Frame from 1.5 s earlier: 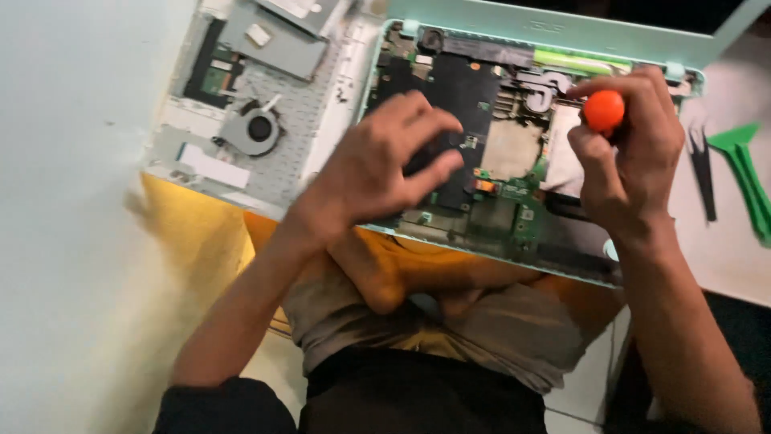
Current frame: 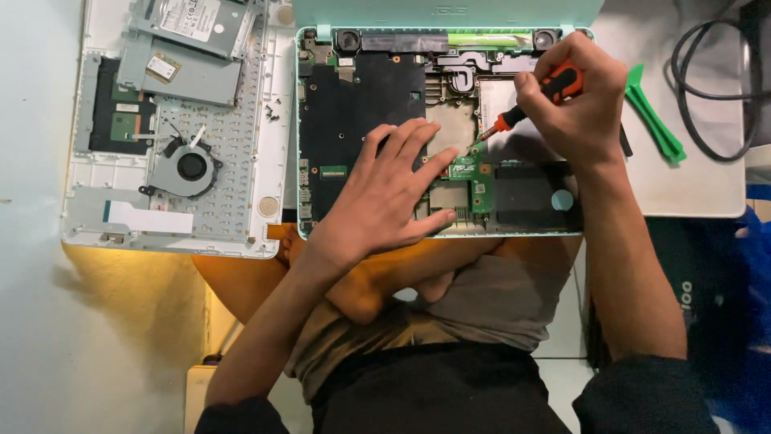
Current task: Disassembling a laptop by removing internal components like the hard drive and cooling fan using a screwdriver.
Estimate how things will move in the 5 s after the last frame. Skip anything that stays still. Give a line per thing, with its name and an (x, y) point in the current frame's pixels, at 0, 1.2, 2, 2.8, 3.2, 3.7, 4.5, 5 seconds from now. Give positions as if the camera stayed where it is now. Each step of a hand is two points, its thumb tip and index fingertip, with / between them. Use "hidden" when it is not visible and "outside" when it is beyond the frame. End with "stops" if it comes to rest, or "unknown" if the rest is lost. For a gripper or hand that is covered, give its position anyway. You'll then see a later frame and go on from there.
orange and black screwdriver: (534, 102) (501, 114) (504, 122) (504, 102) (501, 101) (503, 106) (509, 101) (514, 100)
left hand: (451, 210)/(451, 144) (462, 199)/(473, 138) (465, 198)/(459, 139) stops
right hand: (521, 78)/(543, 79) (481, 99)/(516, 114) (470, 90)/(508, 73) (498, 118)/(504, 86) (483, 105)/(508, 83) (480, 131)/(501, 83) (493, 115)/(511, 77) (496, 115)/(511, 69)

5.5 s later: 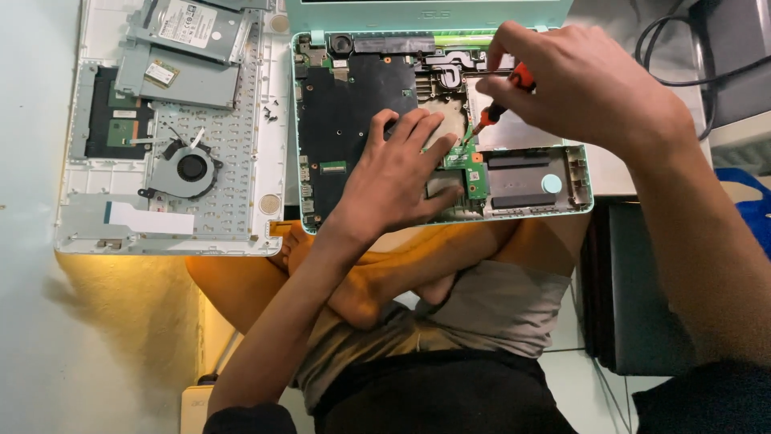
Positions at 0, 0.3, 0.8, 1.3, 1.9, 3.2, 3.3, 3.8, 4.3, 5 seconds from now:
orange and black screwdriver: (505, 96) (494, 99) (505, 87) (535, 105) (491, 133) (305, 76) (338, 42) (537, 131) (521, 134) (510, 162)
left hand: (458, 191)/(448, 137) (459, 190)/(450, 136) (456, 179)/(445, 128) (452, 161)/(450, 142) (442, 159)/(441, 143) (445, 155)/(440, 137) (444, 157)/(438, 140) (451, 173)/(461, 131) (462, 200)/(468, 185) (466, 199)/(460, 151)
right hand: (482, 88)/(505, 62) (480, 103)/(499, 73) (497, 110)/(501, 65) (511, 108)/(523, 78) (486, 146)/(496, 127) (297, 86)/(300, 68) (339, 65)/(330, 37) (539, 118)/(548, 83) (514, 138)/(528, 97) (498, 168)/(537, 160)

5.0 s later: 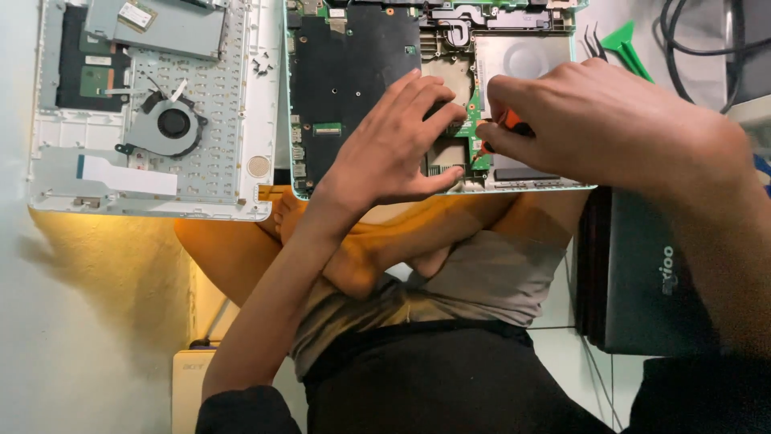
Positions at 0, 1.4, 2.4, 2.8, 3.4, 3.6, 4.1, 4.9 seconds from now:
orange and black screwdriver: (506, 124) (507, 107) (509, 113) (512, 111) (514, 114) (512, 110) (509, 115) (506, 112)
left hand: (459, 164)/(455, 112) (454, 162)/(452, 107) (454, 154)/(449, 94) (454, 156)/(447, 94) (455, 154)/(451, 95) (456, 155)/(449, 98) (455, 158)/(450, 94) (456, 160)/(447, 103)
right hand: (493, 130)/(534, 122) (479, 111)/(508, 77) (499, 129)/(501, 85) (483, 113)/(517, 79) (498, 116)/(507, 86) (490, 110)/(520, 82) (476, 111)/(509, 84) (478, 108)/(510, 89)

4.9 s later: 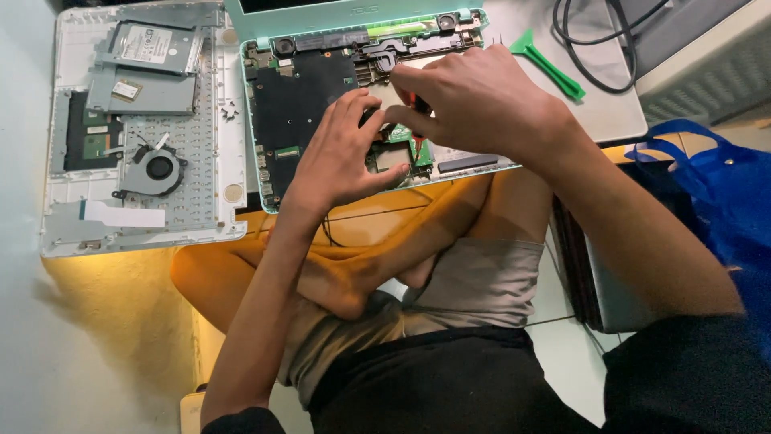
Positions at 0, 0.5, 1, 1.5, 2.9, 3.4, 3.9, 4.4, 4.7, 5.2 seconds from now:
orange and black screwdriver: (418, 111) (429, 88) (427, 115) (416, 147) (268, 50) (430, 63) (399, 68) stops
left hand: (403, 165)/(386, 119) (401, 163)/(389, 123) (398, 164)/(390, 130) (396, 165)/(387, 125) (402, 175)/(389, 126) (401, 173)/(382, 124) (375, 157)/(367, 127) (363, 173)/(362, 150) (363, 177)/(355, 147) (365, 180)/(354, 128)
right hand: (401, 113)/(423, 95) (420, 105)/(424, 67) (427, 100)/(433, 93) (418, 159)/(440, 146) (286, 81)/(282, 58) (436, 94)/(426, 62) (398, 123)/(387, 112) (406, 163)/(384, 155) (410, 171)/(385, 158) (402, 178)/(379, 163)

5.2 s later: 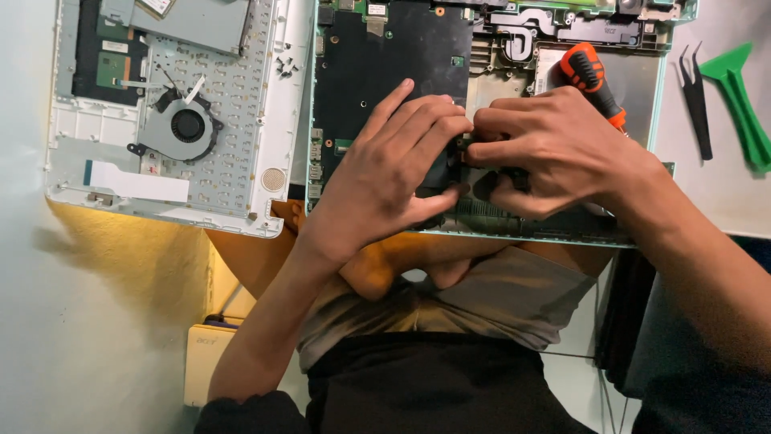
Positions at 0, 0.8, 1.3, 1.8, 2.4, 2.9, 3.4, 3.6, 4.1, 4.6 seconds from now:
small orange ribbon cable: hidden hidden hidden (467, 159) (463, 157) (464, 158) (466, 158) (466, 157) (471, 160) (484, 160)
left hand: (454, 184)/(467, 121) (455, 186)/(465, 120) (457, 183)/(465, 121) (461, 181)/(467, 121) (456, 186)/(469, 125) (456, 184)/(464, 125) (460, 181)/(465, 125) (461, 180)/(465, 126) (470, 169)/(468, 139) (477, 154)/(470, 141)
right hand: (499, 184)/(476, 154) (496, 186)/(475, 154) (496, 182)/(484, 148) (527, 179)/(482, 159) (500, 182)/(483, 157) (495, 180)/(477, 156) (524, 177)/(493, 151) (526, 178)/(487, 158) (524, 147)/(497, 129) (519, 148)/(490, 128)

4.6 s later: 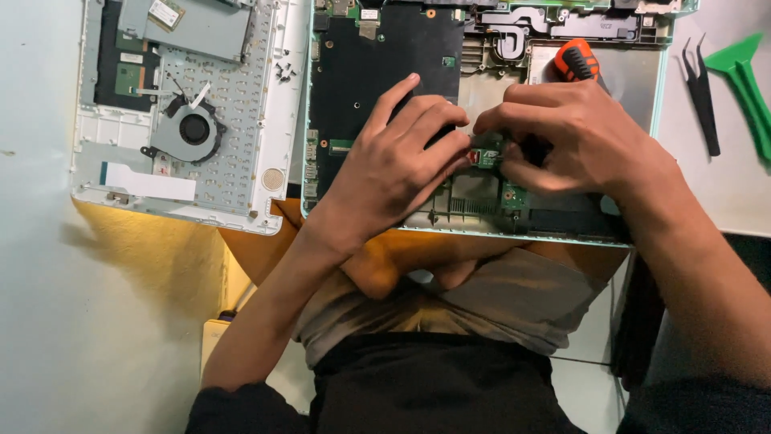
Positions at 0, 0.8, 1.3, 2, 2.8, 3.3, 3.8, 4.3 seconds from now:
orange and black screwdriver: (581, 68) (581, 68) (581, 68) (581, 68) (595, 86) (590, 67) (574, 157) (528, 150)
small orange ribbon cable: (470, 157) (477, 156) (470, 156) (467, 156) (464, 159) (455, 158) stops
left hand: (469, 153)/(461, 140) (464, 155)/(467, 136) (460, 157)/(464, 141) (460, 169)/(459, 147) (461, 165)/(458, 149) (455, 159)/(450, 141) (449, 159)/(444, 142) (452, 157)/(449, 138)
right hand: (514, 147)/(484, 128) (516, 150)/(486, 127) (498, 159)/(490, 144) (493, 153)/(496, 137) (565, 100)/(575, 75) (606, 94)/(601, 49) (529, 179)/(538, 114) (497, 167)/(519, 122)

